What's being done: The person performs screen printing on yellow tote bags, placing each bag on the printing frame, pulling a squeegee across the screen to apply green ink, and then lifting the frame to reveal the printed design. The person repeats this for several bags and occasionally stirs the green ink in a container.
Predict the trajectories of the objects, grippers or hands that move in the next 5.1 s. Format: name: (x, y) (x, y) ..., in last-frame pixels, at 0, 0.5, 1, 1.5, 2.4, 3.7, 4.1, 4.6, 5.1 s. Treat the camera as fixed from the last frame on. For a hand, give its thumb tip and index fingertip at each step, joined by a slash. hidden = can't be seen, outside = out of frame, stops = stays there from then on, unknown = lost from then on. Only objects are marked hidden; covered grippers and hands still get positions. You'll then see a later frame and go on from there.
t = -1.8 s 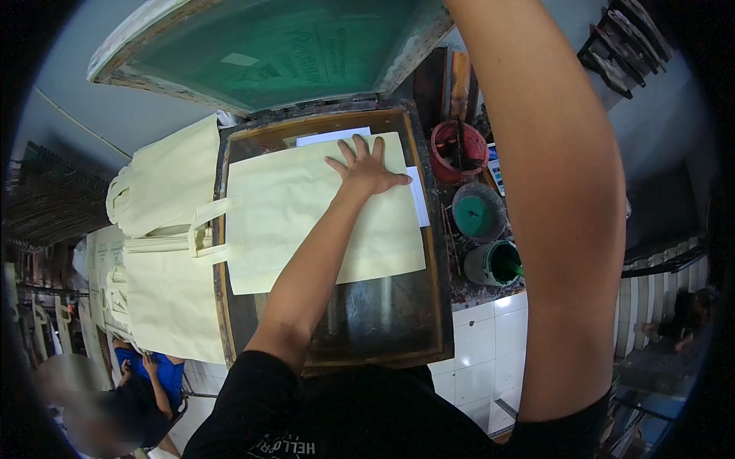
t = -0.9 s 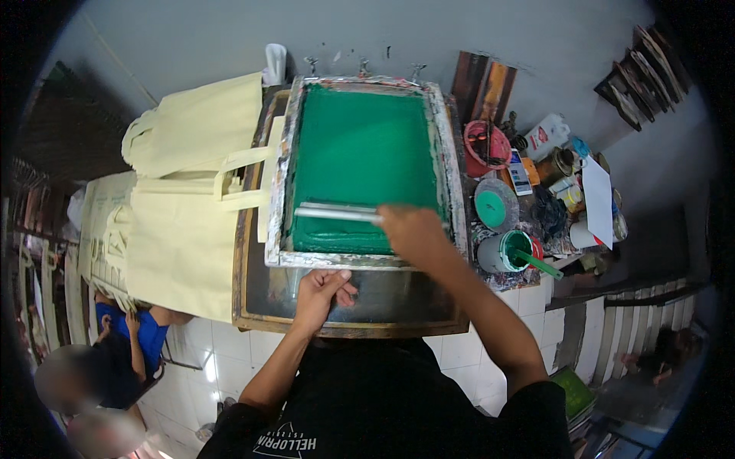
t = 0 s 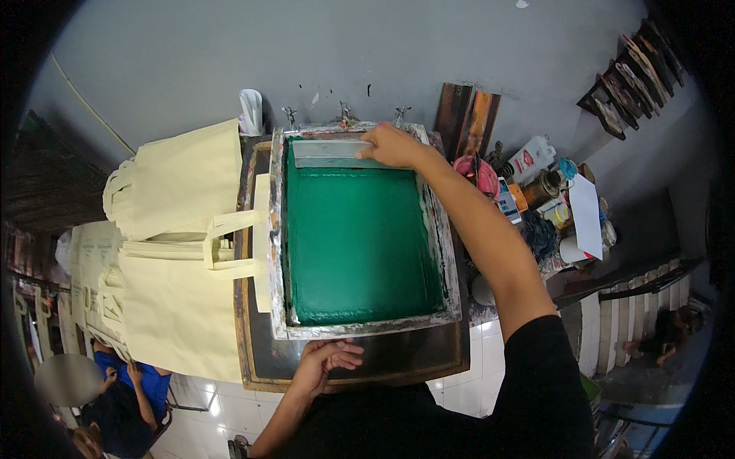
metal squeegee: (345, 153) (329, 140) (336, 141) stops
left hand: (340, 343)/(350, 339) (262, 319)/(268, 330) (258, 334)/(264, 343) (272, 337)/(273, 347) (274, 337)/(273, 348) (274, 338)/(273, 341) (282, 333)/(280, 335) (286, 328)/(283, 331) (286, 325)/(283, 328)
right hand: (359, 154)/(364, 149) (344, 150)/(354, 132) stops

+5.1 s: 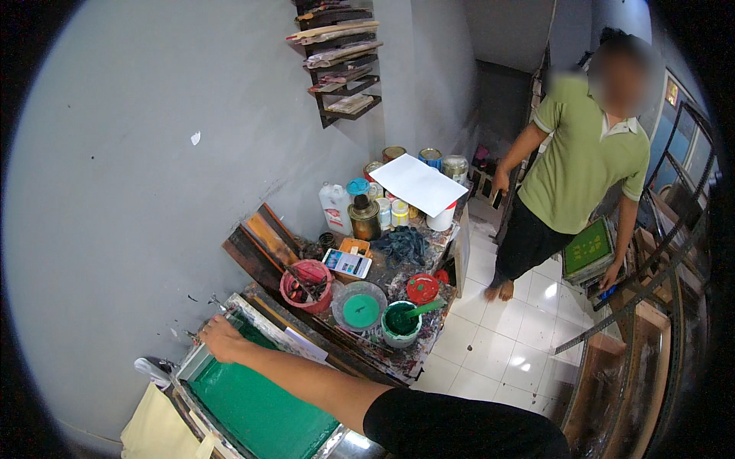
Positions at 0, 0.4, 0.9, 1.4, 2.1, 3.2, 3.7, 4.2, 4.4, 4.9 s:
metal squeegee: (203, 350) (203, 349) (204, 350) (202, 351) (203, 351) (211, 352) (209, 355) (234, 386) (251, 402) (302, 448)
left hand: outside outside outside outside outside outside (199, 370)/(193, 363) (224, 396)/(218, 393) (240, 415)/(234, 412) outside
right hand: (214, 350)/(207, 336) (214, 351)/(207, 336) (213, 350)/(208, 337) (216, 350)/(208, 336) (215, 351)/(209, 335) (214, 354)/(218, 333) (218, 358)/(225, 333) (243, 386)/(253, 359) (262, 403)/(270, 377) (319, 437)/(324, 423)

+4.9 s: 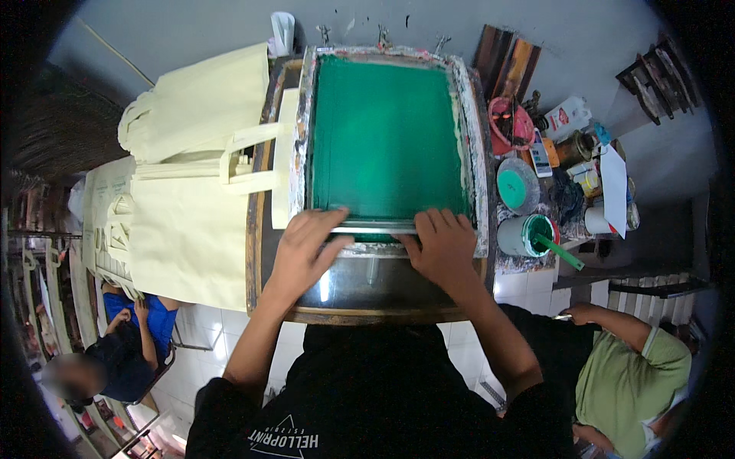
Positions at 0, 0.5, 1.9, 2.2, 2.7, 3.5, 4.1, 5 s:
screen printing frame with green mesh: (386, 147) (375, 107) hidden hidden hidden outside outside outside
metal squeegee: (377, 227) (403, 85) hidden hidden hidden outside hidden hidden
yellow tote bag: hidden hidden (207, 242) (196, 242) (192, 242) (349, 176) (369, 165) (369, 165)
left hand: (348, 242)/(337, 211) (299, 178)/(203, 118) (247, 204)/(242, 176) (230, 197)/(232, 182) (223, 208)/(221, 196) (406, 115)/(404, 105) (459, 146)/(445, 105) (466, 148)/(443, 104)
right hand: (399, 233)/(424, 229) (485, 118)/(500, 101) unknown

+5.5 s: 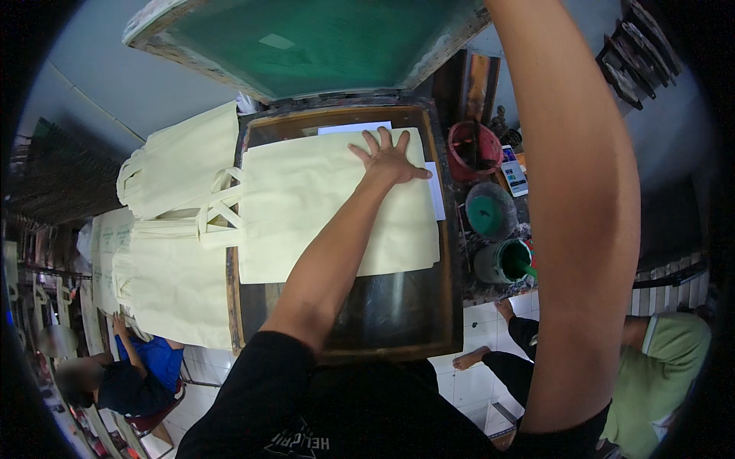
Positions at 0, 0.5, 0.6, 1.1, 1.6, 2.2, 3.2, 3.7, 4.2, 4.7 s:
screen printing frame with green mesh: (316, 37) (338, 179) (338, 189) (328, 195) stops
metal squeegee: hidden (329, 218) (338, 238) (331, 132) (383, 124) (430, 147) (370, 125) (328, 114) (321, 111) (326, 115)
yellow tote bag: (339, 207) (235, 213) stops
left hand: (432, 176)/(402, 132) (301, 282)/(314, 272) (318, 303)/(329, 299) (287, 311)/(294, 319) (263, 310)/(273, 321) (272, 317)/(278, 322) (273, 320)/(278, 324) (268, 316)/(275, 322) (268, 314)/(271, 322) (266, 313)/(269, 321)
right hand: outside (365, 227)/(382, 220) (371, 244)/(383, 235) (356, 137)/(353, 125) (393, 128)/(403, 129) (432, 145)/(447, 151) (372, 133)/(388, 124) (340, 125)/(350, 113) stops

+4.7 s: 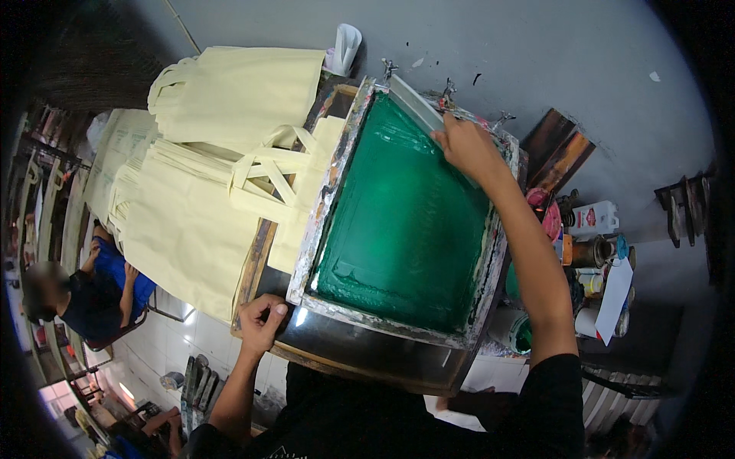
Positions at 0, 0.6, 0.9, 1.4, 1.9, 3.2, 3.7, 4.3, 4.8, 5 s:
metal squeegee: (428, 119) (424, 108) (423, 105) (414, 109) (380, 186) (445, 161) (447, 114) (464, 157) (477, 258) (465, 246)
left hand: (283, 304)/(281, 310) (282, 303)/(280, 309) (284, 305)/(281, 311) (284, 304)/(281, 310) (285, 302)/(281, 308) (282, 301)/(281, 306) (279, 301)/(281, 308) (288, 301)/(290, 309) (292, 318)/(291, 315) (292, 318)/(292, 315)
right hand: (434, 134)/(448, 126) (437, 122)/(446, 113) (435, 118)/(450, 111) (413, 121)/(439, 101) (383, 198)/(401, 169) (468, 178)/(466, 163) (462, 128)/(473, 124) (468, 170)/(487, 182) (475, 262)/(487, 285) (464, 253)/(474, 277)

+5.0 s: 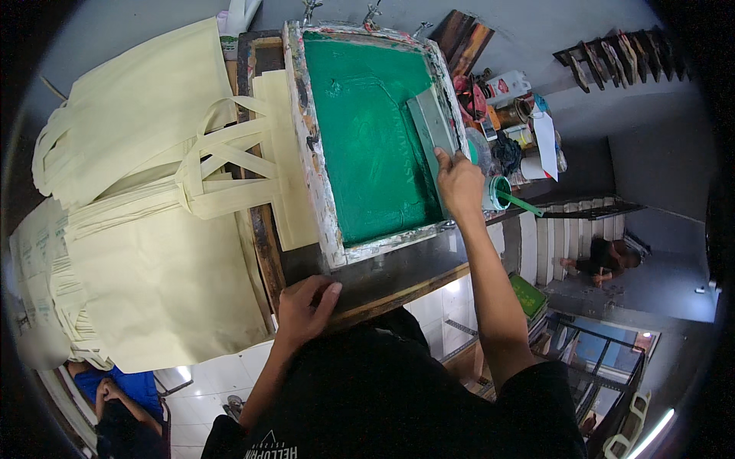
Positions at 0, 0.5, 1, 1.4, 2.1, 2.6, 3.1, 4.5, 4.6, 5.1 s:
screen printing frame with green mesh: (373, 138) (373, 138) (373, 138) (373, 138) (373, 138) (373, 138) (373, 138) outside outside outside
metal squeegee: (435, 145) (417, 160) (404, 34) (362, 46) (365, 60) (383, 120) (403, 219) hidden hidden hidden
yellow tote bag: (281, 161) (281, 161) (281, 161) (281, 161) (281, 161) (281, 161) (281, 161) (409, 136) (355, 145) (358, 230)
yellow tote bag: hidden hidden hidden hidden hidden hidden hidden (364, 206) (364, 206) (350, 145)
left hand: (336, 287)/(330, 286) (330, 281)/(327, 285) (322, 277)/(321, 280) (303, 217)/(299, 215) (349, 59)/(333, 54) (364, 125)/(344, 114) (378, 236)/(376, 219) (251, 153)/(230, 158) (181, 180)/(161, 179) (403, 99)/(399, 78)
right hand: (440, 149)/(452, 167) (421, 145)/(426, 163) (430, 65)/(433, 59) (389, 54)/(395, 51) (384, 66)/(400, 62) (402, 125)/(422, 120) (421, 220)/(436, 208) outside outside outside

